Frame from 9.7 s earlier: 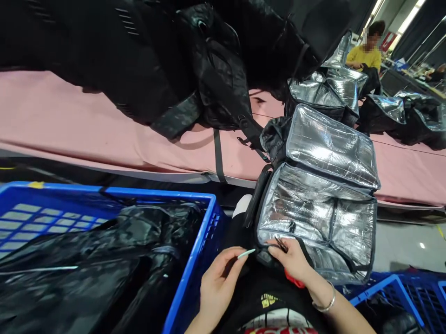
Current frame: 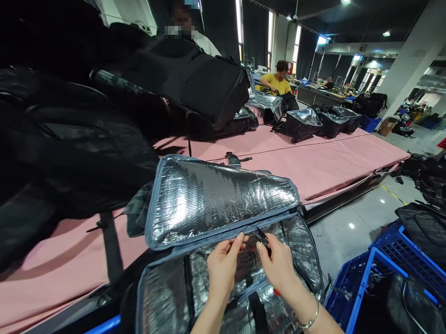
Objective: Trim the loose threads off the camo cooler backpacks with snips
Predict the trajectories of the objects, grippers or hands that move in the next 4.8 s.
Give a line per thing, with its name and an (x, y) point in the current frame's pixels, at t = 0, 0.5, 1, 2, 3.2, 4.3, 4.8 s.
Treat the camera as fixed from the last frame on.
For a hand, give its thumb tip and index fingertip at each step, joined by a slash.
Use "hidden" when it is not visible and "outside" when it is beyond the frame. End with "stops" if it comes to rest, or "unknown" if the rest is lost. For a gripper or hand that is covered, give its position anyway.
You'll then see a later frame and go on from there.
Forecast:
black thread snips with red ribbon: (263, 238) (266, 236) (264, 233) (252, 234) (231, 244) (245, 221) (251, 218)
left hand: (243, 237)/(243, 239) (244, 237)/(243, 238) (249, 229)/(250, 227) (243, 229)/(244, 228) (209, 250)/(218, 247) (228, 241)/(228, 242) (243, 239)/(241, 239)
right hand: (261, 245)/(259, 244) (265, 242)/(262, 235) (263, 237)/(258, 243) (254, 240)/(255, 243) (234, 250)/(238, 252) (244, 226)/(248, 225) (246, 227)/(254, 229)

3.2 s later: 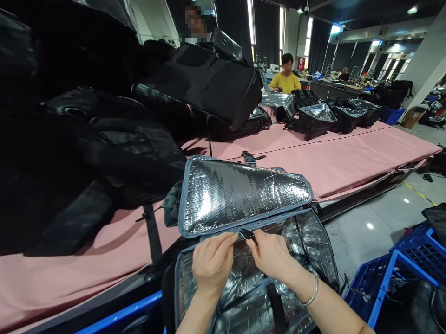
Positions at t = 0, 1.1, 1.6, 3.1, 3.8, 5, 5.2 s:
black thread snips with red ribbon: (248, 236) (260, 215) (266, 212) (263, 229) (269, 211) (274, 220) (273, 210)
left hand: (229, 240)/(237, 238) (245, 233)/(246, 234) (259, 232)/(257, 232) (252, 245)/(251, 256) (266, 233)/(267, 240) (256, 223)/(258, 221) (256, 217)/(258, 221)
right hand: (251, 242)/(255, 244) (260, 220)/(264, 219) (261, 221)/(269, 223) (251, 233)/(264, 243) (268, 219)/(272, 217) (277, 218)/(274, 212) (275, 210)/(274, 210)

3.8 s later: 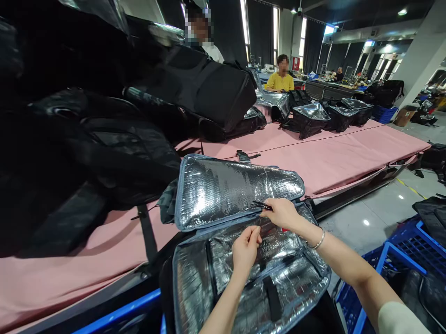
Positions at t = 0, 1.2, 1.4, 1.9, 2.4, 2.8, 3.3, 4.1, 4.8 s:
black thread snips with red ribbon: (263, 206) (267, 215) (266, 205) (267, 202) (265, 209) (265, 210) (258, 209) (269, 208) (269, 207)
left hand: (259, 227)/(261, 234) (250, 217)/(252, 216) (250, 212)/(252, 216) (252, 212)/(249, 220) (251, 213)/(250, 219) (252, 213)/(251, 219) (251, 212)/(246, 222) (252, 212)/(249, 220) (264, 221)/(263, 222)
right hand: (261, 214)/(266, 212) (270, 212)/(267, 207) (268, 206)/(268, 205) (271, 204)/(271, 200) (272, 203)/(270, 206) (269, 209)/(266, 206) (262, 210)/(257, 206) (273, 204)/(271, 205) (273, 206)/(270, 203)

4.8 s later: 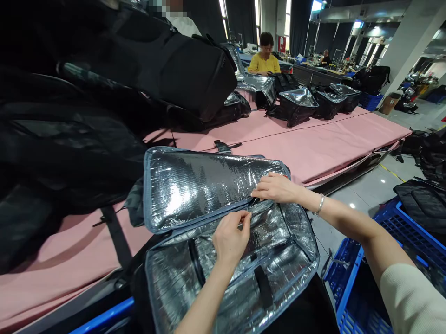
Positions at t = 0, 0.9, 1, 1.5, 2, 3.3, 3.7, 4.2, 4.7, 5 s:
camo cooler backpack with silver lining: (224, 234) (217, 227) (218, 227) (218, 225) (222, 220) stops
black thread snips with red ribbon: (254, 200) (269, 274) (271, 268) (282, 297) (267, 262) (271, 259) (268, 262) (268, 260) (269, 255) (277, 248)
left hand: (248, 215)/(248, 216) (260, 277)/(260, 270) (261, 275)/(262, 269) (261, 272)/(260, 276) (257, 269)/(253, 284) (254, 269)/(252, 282) (257, 269)/(253, 283) (256, 269)/(252, 282) (258, 269)/(254, 283) (261, 272)/(259, 281)
right hand: (257, 199)/(254, 196) (267, 281)/(269, 272) (266, 278)/(269, 273) (280, 301)/(272, 301) (271, 265)/(269, 260) (271, 263)/(270, 259) (269, 265)/(267, 260) (271, 262)/(269, 261) (267, 261)/(266, 255) (268, 248)/(271, 253)

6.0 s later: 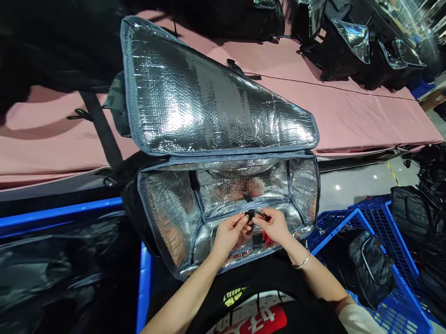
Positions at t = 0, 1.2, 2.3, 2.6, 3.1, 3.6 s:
camo cooler backpack with silver lining: (224, 161) (223, 160) (210, 165) (211, 166) (217, 164) (220, 170)
black thread snips with red ribbon: (262, 216) (271, 214) (300, 225) (325, 215) (321, 214) (317, 211)
left hand: (251, 218)/(250, 221) (240, 213)/(243, 214) (255, 222)/(251, 226) (253, 220)/(251, 220) (253, 223)/(251, 224) (263, 209)/(264, 216)
right hand: (253, 219)/(256, 224) (264, 222)/(262, 214) (292, 222)/(295, 225) (319, 214)/(322, 213) (316, 212)/(318, 213) (310, 209)/(312, 207)

